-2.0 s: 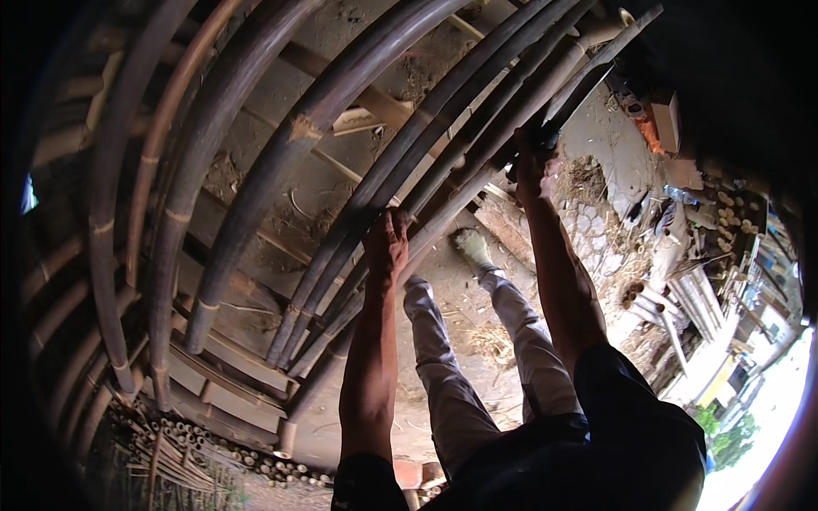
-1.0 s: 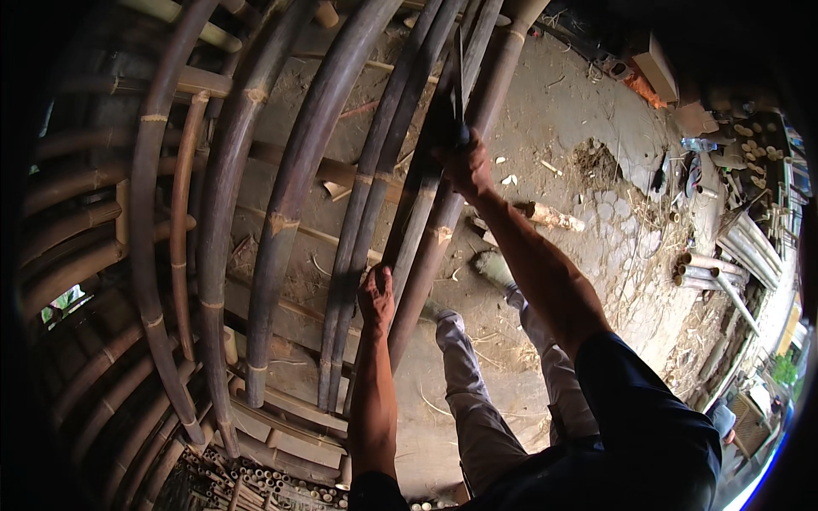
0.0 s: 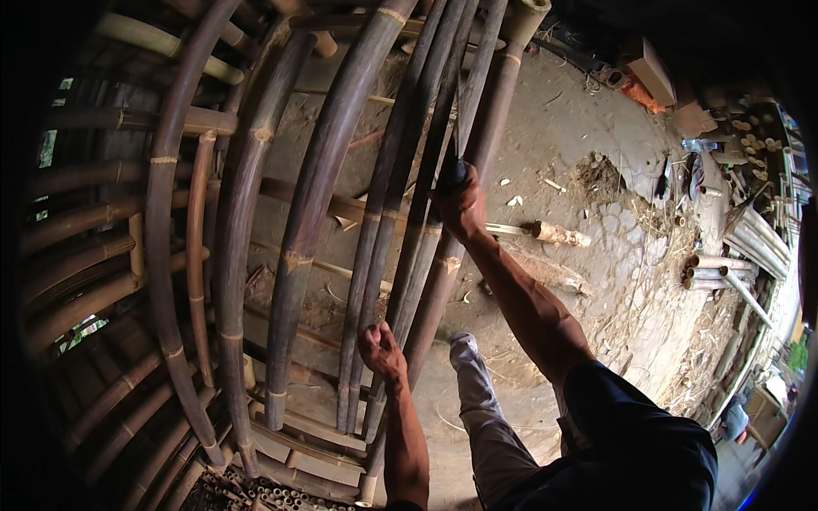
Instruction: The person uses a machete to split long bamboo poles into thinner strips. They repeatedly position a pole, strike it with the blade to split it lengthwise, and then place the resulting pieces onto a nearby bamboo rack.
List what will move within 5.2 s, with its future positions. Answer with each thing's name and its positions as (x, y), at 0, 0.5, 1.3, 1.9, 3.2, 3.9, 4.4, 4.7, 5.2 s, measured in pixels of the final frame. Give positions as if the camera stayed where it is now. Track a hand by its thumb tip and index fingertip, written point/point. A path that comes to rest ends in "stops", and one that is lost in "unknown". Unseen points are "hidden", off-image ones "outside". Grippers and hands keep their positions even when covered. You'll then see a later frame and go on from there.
machete with black handle: (458, 138) (480, 126) (465, 137) (461, 141) hidden (484, 174) (537, 243) (565, 296) (573, 329)
thin dark bamboo strip: (417, 224) (418, 224) (412, 212) (412, 212) (434, 202) (418, 219) (400, 215) (406, 217) (402, 222)
thin dark bamboo strip: (432, 230) (453, 219) (432, 212) (430, 216) (454, 210) (435, 241) (434, 231) stops
left hand: (388, 325)/(375, 327) (394, 334)/(378, 335) (370, 284)/(364, 288) (372, 284)/(345, 278) (384, 372)/(362, 384) (385, 356)/(344, 330) (377, 351)/(361, 341) (383, 353)/(368, 336) (376, 351)/(366, 346)
right hand: (433, 191)/(458, 165) (454, 175)/(472, 157) (434, 178)/(441, 167) (444, 181)/(438, 178) (468, 154)/(455, 159) (449, 198)/(449, 208) (518, 271)/(512, 274) (546, 322)/(544, 326) (561, 361)/(565, 360)

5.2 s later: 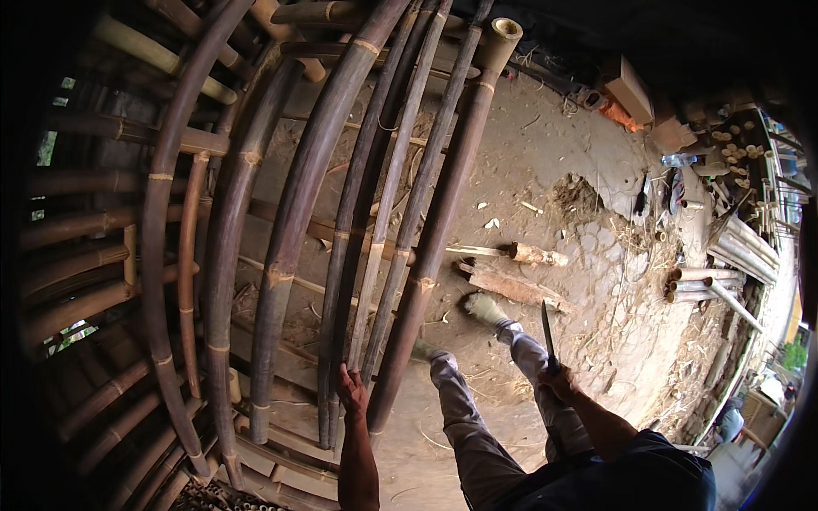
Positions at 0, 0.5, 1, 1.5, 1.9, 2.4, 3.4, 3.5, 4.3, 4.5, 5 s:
machete with black handle: (550, 345) (552, 339) (531, 299) (488, 290) (352, 297) (340, 292) (393, 313) (425, 301) (472, 255) (447, 234) (483, 247)
thin dark bamboo strip: (341, 234) (341, 234) (341, 234) (341, 234) (341, 234) (341, 234) (341, 234) (341, 234) (347, 244) (364, 294) (435, 298)
thin dark bamboo strip: (358, 236) (358, 236) (358, 236) (358, 236) (358, 236) (358, 236) (358, 236) (358, 236) (365, 243) (382, 297) (453, 300)
thin dark bamboo strip: (377, 245) (391, 249) (386, 246) (404, 229) (398, 236) (401, 246) (389, 251) stops
thin dark bamboo strip: (403, 253) (402, 254) (398, 255) (415, 238) (409, 242) (412, 252) (403, 255) stops
left hand: (356, 369)/(347, 364) (382, 357)/(354, 353) (363, 380)/(370, 386) (370, 368)/(379, 355) (372, 371)/(375, 356) (374, 365)/(377, 351) (373, 389)/(375, 390) (368, 383)/(361, 387) (342, 338)/(325, 342) (366, 383)/(351, 387) (435, 387)/(417, 385)
right hand: (539, 376)/(544, 375) (545, 372)/(548, 372) (520, 335)/(524, 323) (488, 330)/(493, 311) (390, 311)/(364, 299) (359, 282)/(352, 277) (424, 330)/(414, 312) (461, 336)/(454, 318) (447, 311)/(452, 299) (416, 289)/(423, 287) (456, 274)/(454, 275)

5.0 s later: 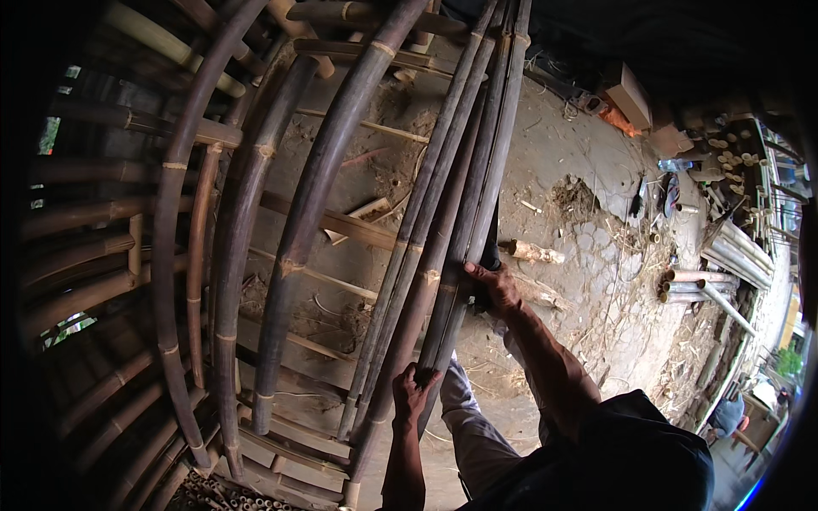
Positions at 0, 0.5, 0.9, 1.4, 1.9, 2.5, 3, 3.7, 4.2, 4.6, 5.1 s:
machete with black handle: (492, 243) (506, 233) (482, 228) (460, 216) (477, 201) (456, 240) (460, 242) (461, 235) stops
thin dark bamboo strip: (449, 287) (462, 277) (449, 247) (414, 249) (424, 241) (412, 248) (418, 243) (421, 238) (416, 242) (417, 240) (442, 206)
thin dark bamboo strip: (464, 290) (476, 280) (465, 247) (433, 248) (441, 240) (431, 245) (436, 241) (440, 237) (464, 209) stops
thin dark bamboo strip: (401, 244) (404, 242) (370, 235) stops
thin dark bamboo strip: (415, 248) (418, 246) (385, 239) (391, 228) stops
left hand: (441, 374)/(423, 371) (398, 319)/(372, 312) (359, 305)/(351, 306) (364, 396)/(383, 397) (365, 382)/(370, 377) (360, 384)/(367, 378) (365, 383)/(366, 373) (374, 367)/(383, 357) (372, 369)/(355, 369) (366, 366)/(364, 367) (347, 330)/(334, 333)
right hand: (467, 267)/(464, 267) (477, 262)/(475, 265) (462, 242)/(454, 245) (448, 208)/(438, 210) (458, 206)/(451, 208) (439, 217)/(434, 221) (441, 222)/(436, 220) (443, 211)/(434, 209) (445, 211)/(436, 212) (449, 210)/(437, 213) (445, 213)/(431, 216)

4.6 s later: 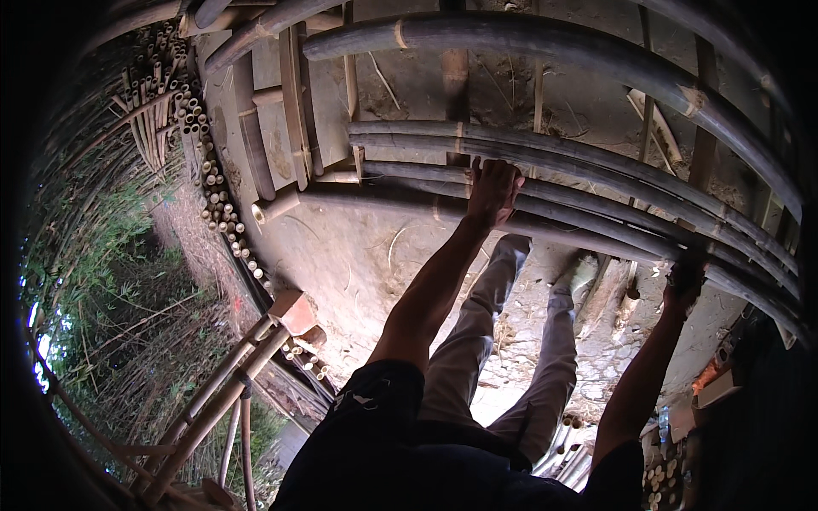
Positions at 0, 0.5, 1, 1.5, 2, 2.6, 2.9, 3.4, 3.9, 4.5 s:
machete with black handle: (681, 276) (683, 273) (681, 275) (675, 278) (697, 274) (731, 270) (732, 270) (728, 275) (730, 268) (725, 274)
thin dark bamboo strip: (690, 241) (691, 240) (690, 245) (683, 246) (712, 252) (708, 248) (710, 244) (713, 247) stops
thin dark bamboo strip: (685, 257) (686, 256) (685, 259) (679, 259) (709, 264) (701, 258) (702, 255) (703, 263) stops
thin dark bamboo strip: (720, 210) (720, 210) (722, 229) (710, 222) (730, 217) (727, 214) (733, 221) (730, 210) (730, 215) (729, 221)
left hand: (523, 181)/(518, 176) (593, 162)/(575, 137) (617, 190)/(593, 170) (617, 177)/(581, 177) (591, 162)/(571, 154) (692, 201)/(678, 171) (690, 201)/(675, 183) (683, 193)/(668, 172) (685, 211)/(678, 161) (690, 203)/(677, 189)
right hand: (704, 266)/(699, 249) (704, 264)/(698, 245) (705, 263)/(703, 249) (700, 267)/(699, 249) (704, 259)/(693, 254) (725, 258)/(725, 252) (727, 258)/(726, 248) (733, 261)/(729, 248) (734, 254)/(731, 243) (732, 263)/(730, 245)

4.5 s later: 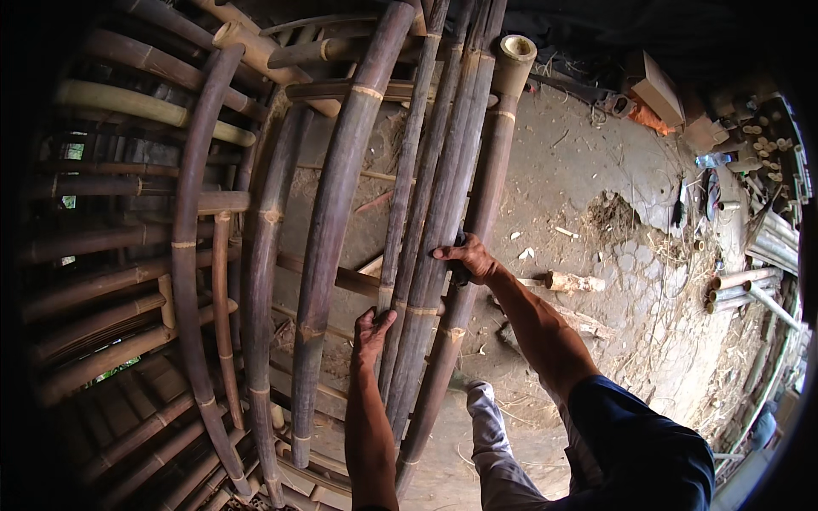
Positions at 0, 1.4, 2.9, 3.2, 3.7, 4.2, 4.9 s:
machete with black handle: (460, 245) (462, 246) (507, 265) (520, 327) (551, 366) (568, 383) (559, 397)
left hand: (394, 312)/(391, 314) (390, 304)/(389, 307) (394, 302)/(396, 322) (397, 297)/(392, 313) (360, 368)/(355, 368) (378, 386)/(379, 394) (326, 372)/(286, 356)
right hand: (437, 256)/(433, 240) (441, 247)/(441, 237) (504, 294)/(502, 280) (523, 360)/(522, 343) (552, 403)/(554, 388) (567, 420)/(570, 409) (550, 439)/(560, 436)

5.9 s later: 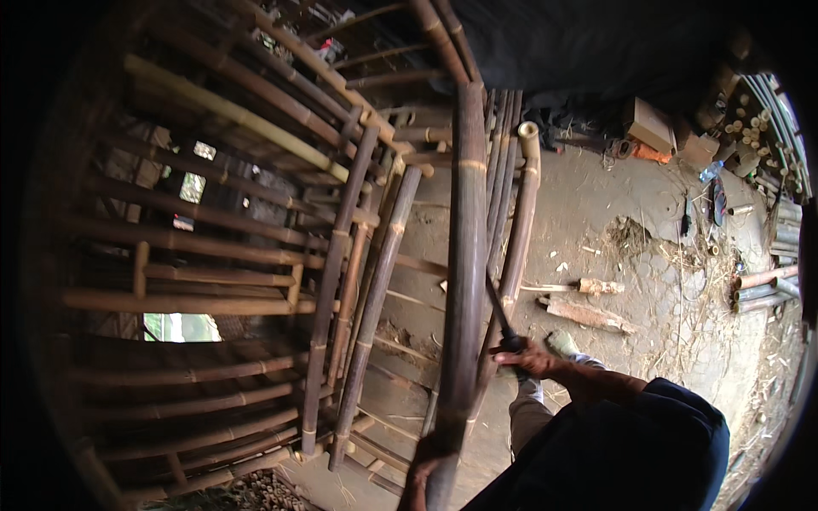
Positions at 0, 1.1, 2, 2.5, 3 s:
machete with black handle: (500, 314) (578, 476) (624, 483) outside (711, 497)
wide dark split bamboo pole: (465, 319) outside hidden outside outside
left hand: (457, 443)/(445, 428) outside outside outside outside
right hand: (500, 362)/(498, 356) outside/(575, 492) (635, 495)/(628, 486) outside (687, 503)/(690, 500)

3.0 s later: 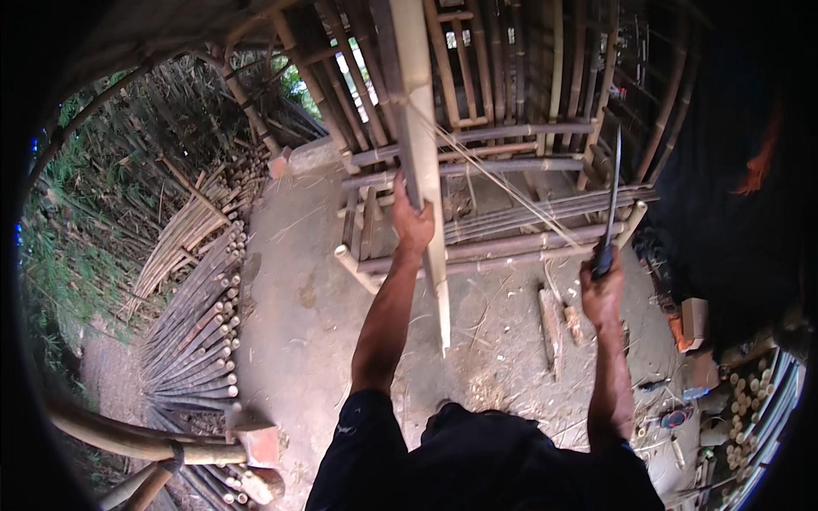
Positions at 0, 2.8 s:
machete with black handle: (612, 207) (585, 465)
wide dark split bamboo pole: (422, 160) (683, 302)
right hand: (577, 265)/(586, 247) (556, 486)/(574, 476)

